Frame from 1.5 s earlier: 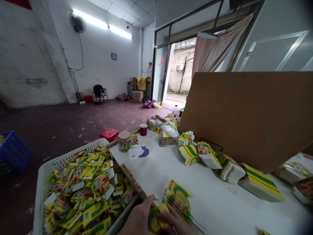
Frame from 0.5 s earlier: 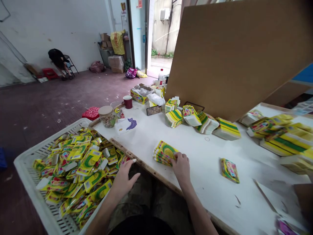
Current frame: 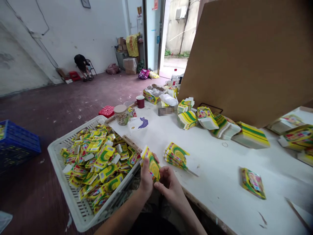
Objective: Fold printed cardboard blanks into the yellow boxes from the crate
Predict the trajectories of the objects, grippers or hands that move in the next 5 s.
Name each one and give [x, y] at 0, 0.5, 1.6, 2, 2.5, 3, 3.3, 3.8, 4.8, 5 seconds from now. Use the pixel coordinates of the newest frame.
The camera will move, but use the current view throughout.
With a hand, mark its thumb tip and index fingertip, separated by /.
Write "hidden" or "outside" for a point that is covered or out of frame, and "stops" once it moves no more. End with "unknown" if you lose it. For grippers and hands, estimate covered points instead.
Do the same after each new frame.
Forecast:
yellow cardboard box: [151, 164] [149, 165] [160, 167] [168, 179] [166, 174] [165, 169] [164, 170] [109, 155] [105, 167] [105, 167]
yellow cardboard box: [178, 155] [178, 155] [178, 155] [178, 155] [178, 155] [178, 155] [178, 155] [180, 154] [153, 169] [157, 164]
left hand: [147, 156]/[155, 157] [149, 157]/[150, 156] [163, 186]/[161, 160] [165, 189]/[170, 167] [167, 186]/[165, 162] [162, 178]/[160, 159] [162, 179]/[159, 158] [118, 153]/[120, 153] [151, 158]/[153, 163] [148, 157]/[154, 158]
right hand: [155, 181]/[159, 174] [154, 175]/[153, 173] [169, 175]/[162, 169] [169, 171]/[164, 161] [170, 175]/[165, 159] [167, 179]/[163, 171] [167, 179]/[164, 173] [182, 162]/[183, 158] [154, 181]/[155, 173] [162, 171]/[159, 171]

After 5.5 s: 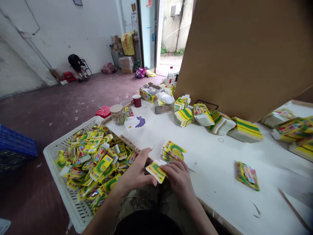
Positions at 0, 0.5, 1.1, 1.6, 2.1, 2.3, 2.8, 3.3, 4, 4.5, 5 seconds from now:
yellow cardboard box: [156, 171] [157, 162] [163, 171] [161, 170] [111, 151] [102, 157] stops
yellow cardboard box: [175, 151] [175, 151] [175, 151] [175, 151] [176, 152] [177, 151] [150, 165] [157, 159] [163, 166] [163, 169] [160, 167]
left hand: [158, 182]/[153, 149] [160, 173]/[157, 154] [164, 180]/[166, 163] [161, 179]/[156, 160] [108, 154]/[118, 150] [123, 156]/[130, 155] [146, 157]/[153, 155] unknown
right hand: [167, 170]/[160, 167] [167, 167]/[177, 151] [164, 170]/[164, 152] [167, 175]/[161, 170] [181, 159]/[182, 156] [181, 161]/[183, 158] [153, 180]/[157, 169] [159, 167]/[162, 170] [170, 167]/[178, 152] [162, 171]/[162, 155] [163, 174]/[158, 168]

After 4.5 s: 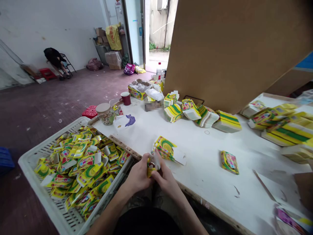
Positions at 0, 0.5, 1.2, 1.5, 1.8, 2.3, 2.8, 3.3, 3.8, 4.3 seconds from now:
yellow cardboard box: [152, 166] [150, 165] [84, 166] stops
yellow cardboard box: [167, 148] [167, 148] [167, 148] [162, 150] [134, 164] [145, 164] [148, 167] [151, 169] [148, 166] [145, 161]
left hand: [153, 174]/[154, 158] [151, 173]/[146, 156] [102, 156]/[106, 156] [135, 161]/[136, 153] [130, 155]/[143, 158] [142, 155]/[141, 151] [154, 181]/[151, 158] [155, 178]/[153, 158] [152, 174]/[147, 158] [145, 165]/[136, 153]
right hand: [151, 169]/[151, 152] [153, 171]/[148, 165] [173, 156]/[173, 153] [164, 161]/[167, 160] [142, 181]/[148, 178] [155, 164]/[156, 167] [158, 164]/[165, 149] [152, 162]/[149, 153] [155, 168]/[151, 156] [156, 163]/[158, 150]

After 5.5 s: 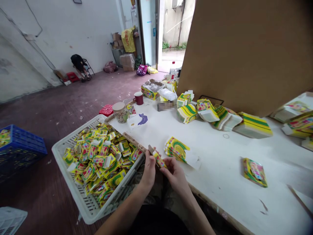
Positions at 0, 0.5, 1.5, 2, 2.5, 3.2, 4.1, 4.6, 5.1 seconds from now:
yellow cardboard box: [158, 159] [162, 162] [168, 164] [168, 165] [117, 154] stops
yellow cardboard box: [179, 149] [179, 149] [179, 149] [179, 149] [180, 148] [157, 161] [169, 169] [167, 170] [164, 167]
left hand: [154, 154]/[156, 152] [167, 175]/[158, 146] [167, 174]/[166, 158] [166, 175]/[164, 157] [130, 153]/[136, 153] [151, 152]/[157, 153] [172, 181]/[167, 159] [168, 177]/[170, 162] [165, 178]/[162, 155]
right hand: [160, 167]/[163, 164] [172, 167]/[165, 166] [170, 167]/[167, 153] [169, 169]/[166, 161] [185, 157]/[186, 155] [158, 175]/[164, 169] [176, 163]/[170, 157] [167, 174]/[164, 159] [169, 173]/[162, 170]

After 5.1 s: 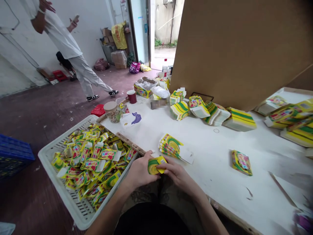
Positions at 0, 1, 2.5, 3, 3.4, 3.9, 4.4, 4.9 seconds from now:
yellow cardboard box: [172, 146] [172, 146] [161, 168] [159, 166] [160, 166] hidden hidden hidden
yellow cardboard box: hidden hidden [171, 145] [171, 145] [171, 145] [171, 145] [151, 161] [157, 160]
left hand: [159, 176]/[155, 153] [151, 158]/[152, 156] [163, 176]/[161, 157] [159, 172]/[158, 156] [158, 175]/[155, 159] [125, 152]/[133, 152] [150, 155]/[156, 155] [151, 155]/[153, 152]
right hand: [163, 170]/[156, 168] [177, 151]/[181, 150] [163, 161]/[164, 150] [164, 168]/[157, 157] [163, 174]/[159, 167] [176, 152]/[178, 150] [155, 175]/[163, 171] [165, 162]/[166, 165]

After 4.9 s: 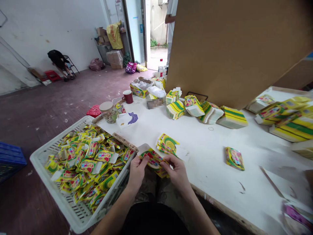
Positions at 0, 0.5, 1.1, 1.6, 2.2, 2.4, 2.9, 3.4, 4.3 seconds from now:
yellow cardboard box: [169, 144] [169, 144] [169, 144] [169, 144] [169, 145] [152, 156] [152, 161] [153, 166] [155, 164]
left hand: [148, 155]/[149, 151] [160, 172]/[155, 155] [157, 172]/[155, 156] [155, 172]/[156, 161] [137, 159]/[138, 158] [149, 159]/[151, 153] [151, 158]/[149, 155] [156, 177]/[154, 158] [155, 173]/[153, 156]
right hand: [162, 161]/[162, 163] [164, 162]/[170, 147] [162, 165]/[158, 152] [160, 169]/[159, 162] [173, 153]/[175, 150] [158, 165]/[164, 163] [159, 162]/[160, 164] [160, 166]/[158, 156] [160, 168]/[155, 160]

